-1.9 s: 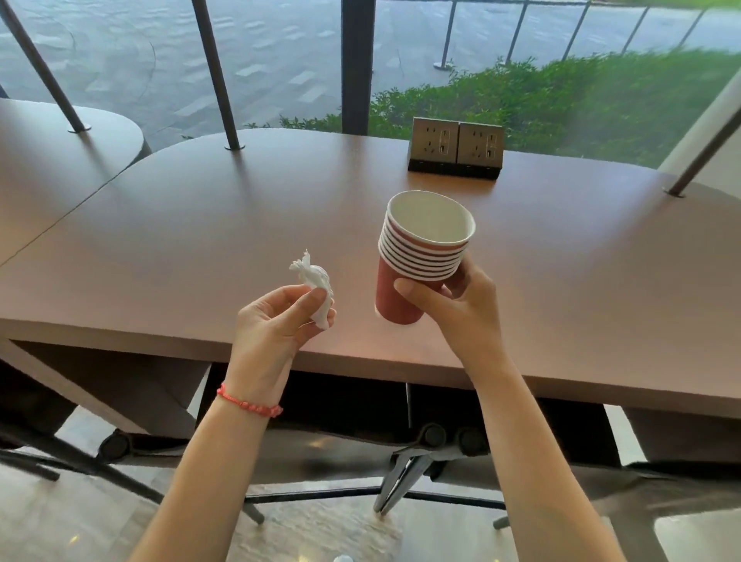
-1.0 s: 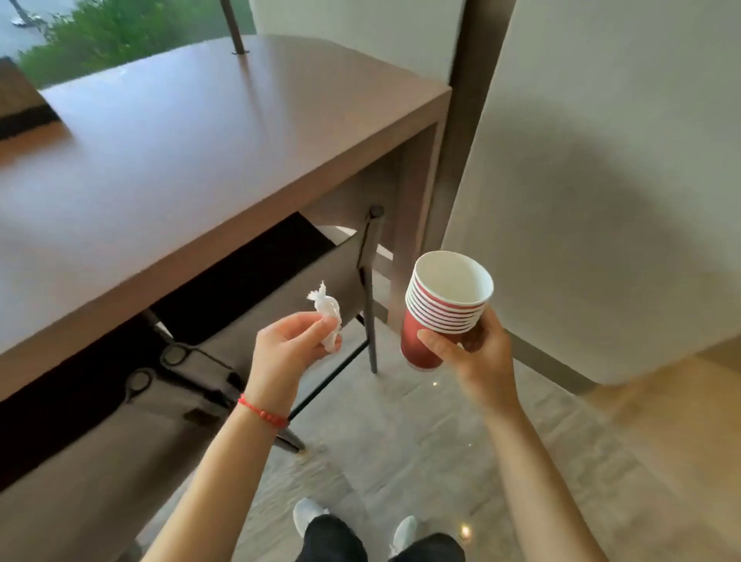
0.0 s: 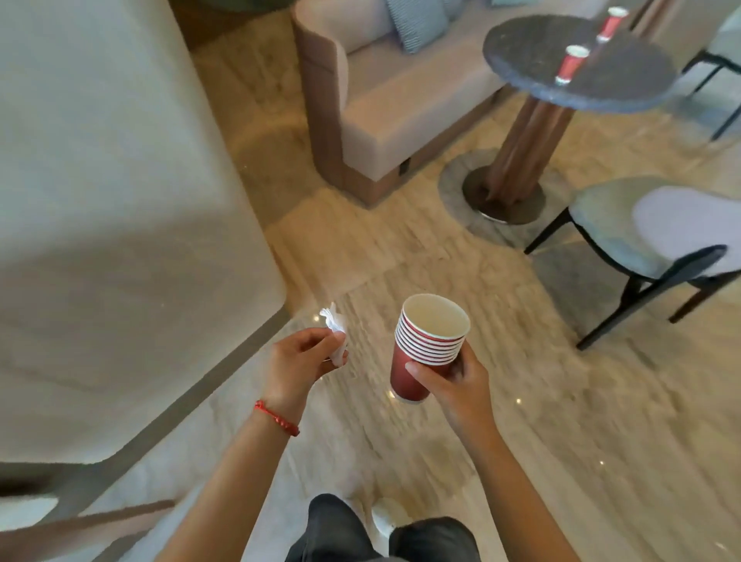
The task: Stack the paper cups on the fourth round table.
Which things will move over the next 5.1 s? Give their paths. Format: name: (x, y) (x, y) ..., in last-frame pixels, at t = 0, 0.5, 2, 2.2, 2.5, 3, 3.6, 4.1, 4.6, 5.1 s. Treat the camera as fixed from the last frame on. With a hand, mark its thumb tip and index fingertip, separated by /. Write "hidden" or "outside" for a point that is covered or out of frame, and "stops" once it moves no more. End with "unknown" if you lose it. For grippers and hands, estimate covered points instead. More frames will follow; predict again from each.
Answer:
stack of red paper cups: (427, 345) (518, 327) (616, 51) (626, 34) (620, 24) (607, 25) (589, 47) (587, 54) (621, 47) (646, 62)
crumpled white tissue: (336, 330) (442, 287) (560, 45) (575, 31) (568, 27) (560, 28) (555, 34) (562, 33) (601, 33) (639, 36)
left hand: (341, 334)/(346, 349) (445, 292)/(450, 298) (561, 50)/(566, 48) (576, 35)/(579, 33) (569, 28)/(571, 30) (560, 29)/(562, 29) (555, 37)/(558, 34) (562, 36)/(565, 34) (601, 34)/(601, 35) (636, 42)/(634, 36)
right hand: (399, 369)/(425, 331) (489, 340)/(520, 315) (598, 58)/(616, 48) (609, 41)/(626, 34) (604, 31)/(620, 24) (591, 29)/(609, 26) (571, 53)/(595, 44) (569, 59)/(593, 52) (600, 49)/(624, 45) (629, 58)/(648, 65)

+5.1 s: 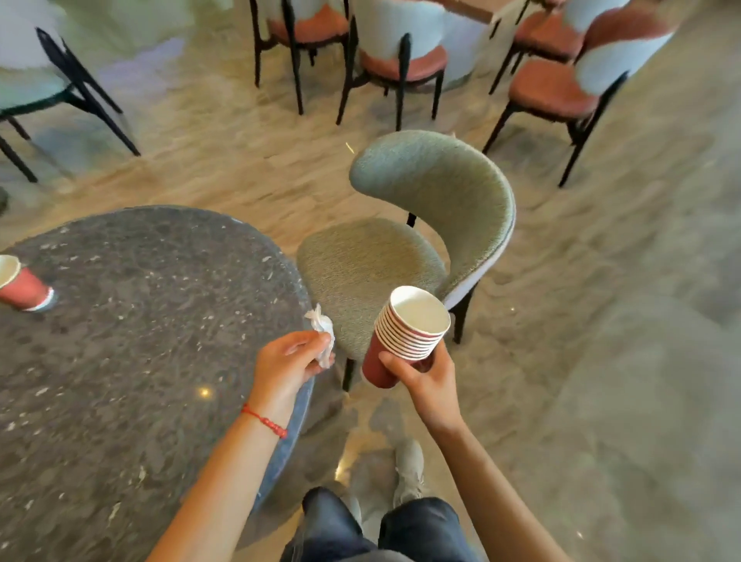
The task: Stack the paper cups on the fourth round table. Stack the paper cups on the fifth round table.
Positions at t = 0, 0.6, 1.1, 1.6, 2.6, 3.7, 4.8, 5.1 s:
stack of red paper cups: (406, 335) (637, 372) outside outside (673, 128) (523, 39) (382, 15) (342, 2)
crumpled white tissue: (322, 333) (554, 329) (692, 293) (685, 195) (635, 116) (507, 47) (366, 28) (330, 18)
left hand: (327, 337)/(328, 345) (554, 337)/(560, 340) (694, 299)/(698, 301) (686, 201)/(690, 200) (635, 120)/(641, 118) (506, 51)/(513, 45) (367, 29)/(369, 27) (331, 18)/(333, 17)
right hand: (383, 359)/(402, 329) (597, 380)/(634, 364) outside (738, 223)/outside (661, 136)/(667, 129) (522, 50)/(519, 41) (384, 23)/(377, 13) (344, 12)/outside

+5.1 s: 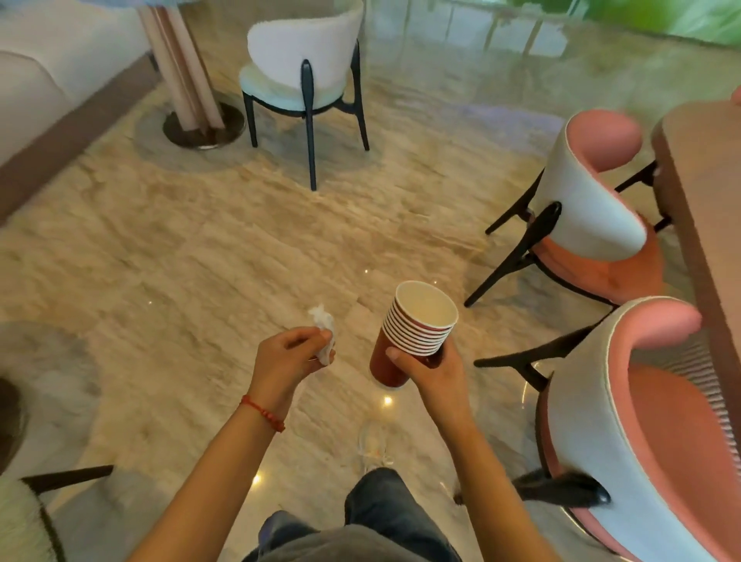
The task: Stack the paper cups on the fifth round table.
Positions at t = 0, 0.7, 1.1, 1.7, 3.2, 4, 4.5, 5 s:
stack of red paper cups: (415, 331) (299, 188) (150, 150) (18, 97) outside outside outside outside
crumpled white tissue: (323, 331) (226, 214) (76, 183) outside outside outside outside outside
left hand: (330, 332)/(333, 337) (232, 216)/(240, 217) (85, 185)/(95, 186) outside outside outside outside outside
right hand: (387, 353)/(415, 316) (288, 210)/(291, 185) (138, 166)/(146, 153) (6, 108)/(17, 102) outside outside outside outside

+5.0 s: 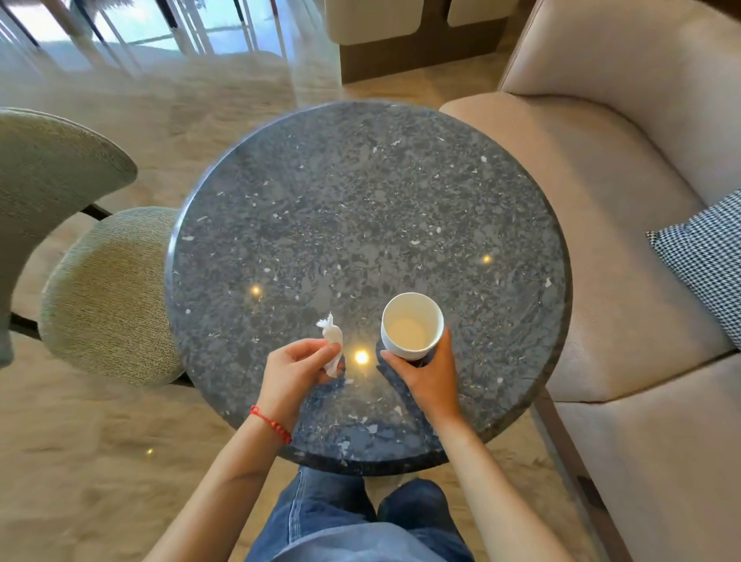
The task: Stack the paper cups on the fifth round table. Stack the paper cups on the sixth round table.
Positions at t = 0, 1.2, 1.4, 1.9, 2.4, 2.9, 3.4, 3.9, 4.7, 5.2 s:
stack of red paper cups: (412, 328) outside outside outside outside outside outside hidden hidden hidden
crumpled white tissue: (331, 342) (563, 462) outside outside outside outside hidden hidden hidden hidden
left hand: (337, 345)/(341, 346) (560, 467)/(566, 478) outside outside outside outside unknown
right hand: (379, 354)/(419, 312) (590, 560)/(635, 554) outside outside outside outside outside unknown

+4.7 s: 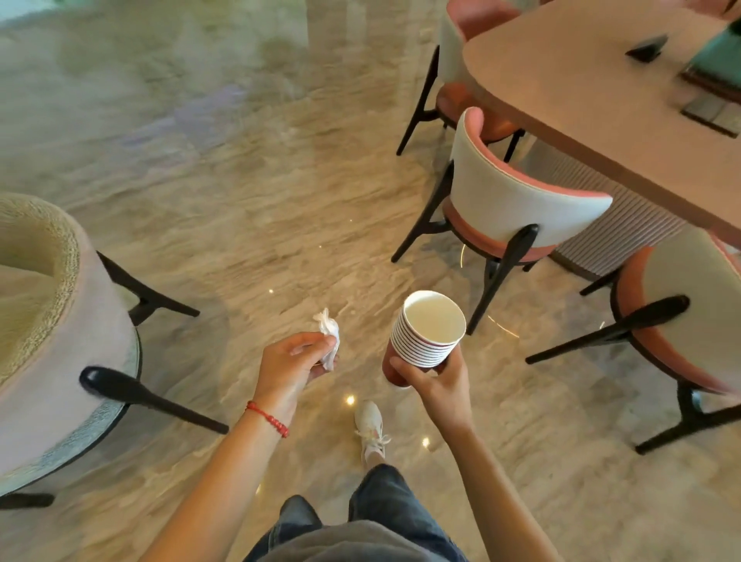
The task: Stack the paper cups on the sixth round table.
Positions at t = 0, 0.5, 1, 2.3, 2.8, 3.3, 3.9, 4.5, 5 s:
stack of red paper cups: (425, 336) (373, 196) (293, 127) outside outside outside outside outside outside
crumpled white tissue: (328, 336) (306, 224) (239, 148) (82, 7) outside outside outside outside outside
left hand: (333, 340)/(333, 342) (308, 225)/(309, 223) (243, 148)/(245, 149) (87, 9)/(88, 8) outside outside outside outside outside
right hand: (393, 364)/(421, 332) (357, 225)/(370, 191) (281, 147)/(292, 131) (124, 16)/outside outside outside outside outside outside

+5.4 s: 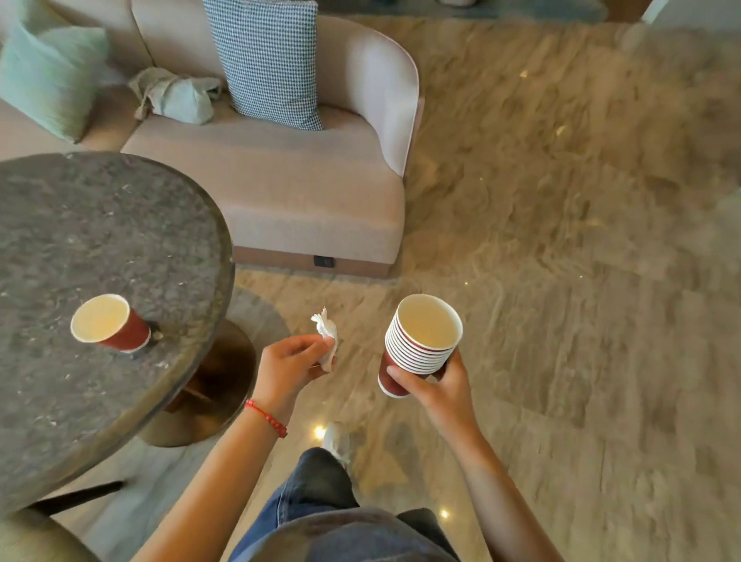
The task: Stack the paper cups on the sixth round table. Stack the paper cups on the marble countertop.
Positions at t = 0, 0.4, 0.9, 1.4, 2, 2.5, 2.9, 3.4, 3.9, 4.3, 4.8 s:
stack of red paper cups: (420, 342) (370, 230) (282, 178) (199, 208) (63, 263) (80, 311) (115, 317) (102, 322) (70, 353) (51, 422) outside
crumpled white tissue: (326, 336) (288, 237) (221, 224) (166, 296) (52, 363) (58, 388) (72, 402) (74, 405) (99, 433) (151, 489) outside
left hand: (330, 340)/(334, 347) (291, 239)/(298, 245) (226, 224)/(232, 221) (172, 292)/(174, 288) (59, 358)/(62, 355) (68, 384)/(64, 379) (79, 396)/(78, 394) (82, 398)/(79, 395) (103, 424)/(101, 425) (151, 478)/(150, 484) outside
right hand: (390, 372)/(415, 334) (344, 256)/(366, 229) (279, 206)/(277, 179) (214, 236)/(189, 211) (87, 301)/(58, 264) (101, 337)/(69, 307) (134, 347)/(102, 314) (130, 349)/(93, 318) (124, 369)/(63, 353) (127, 414)/(52, 423) outside

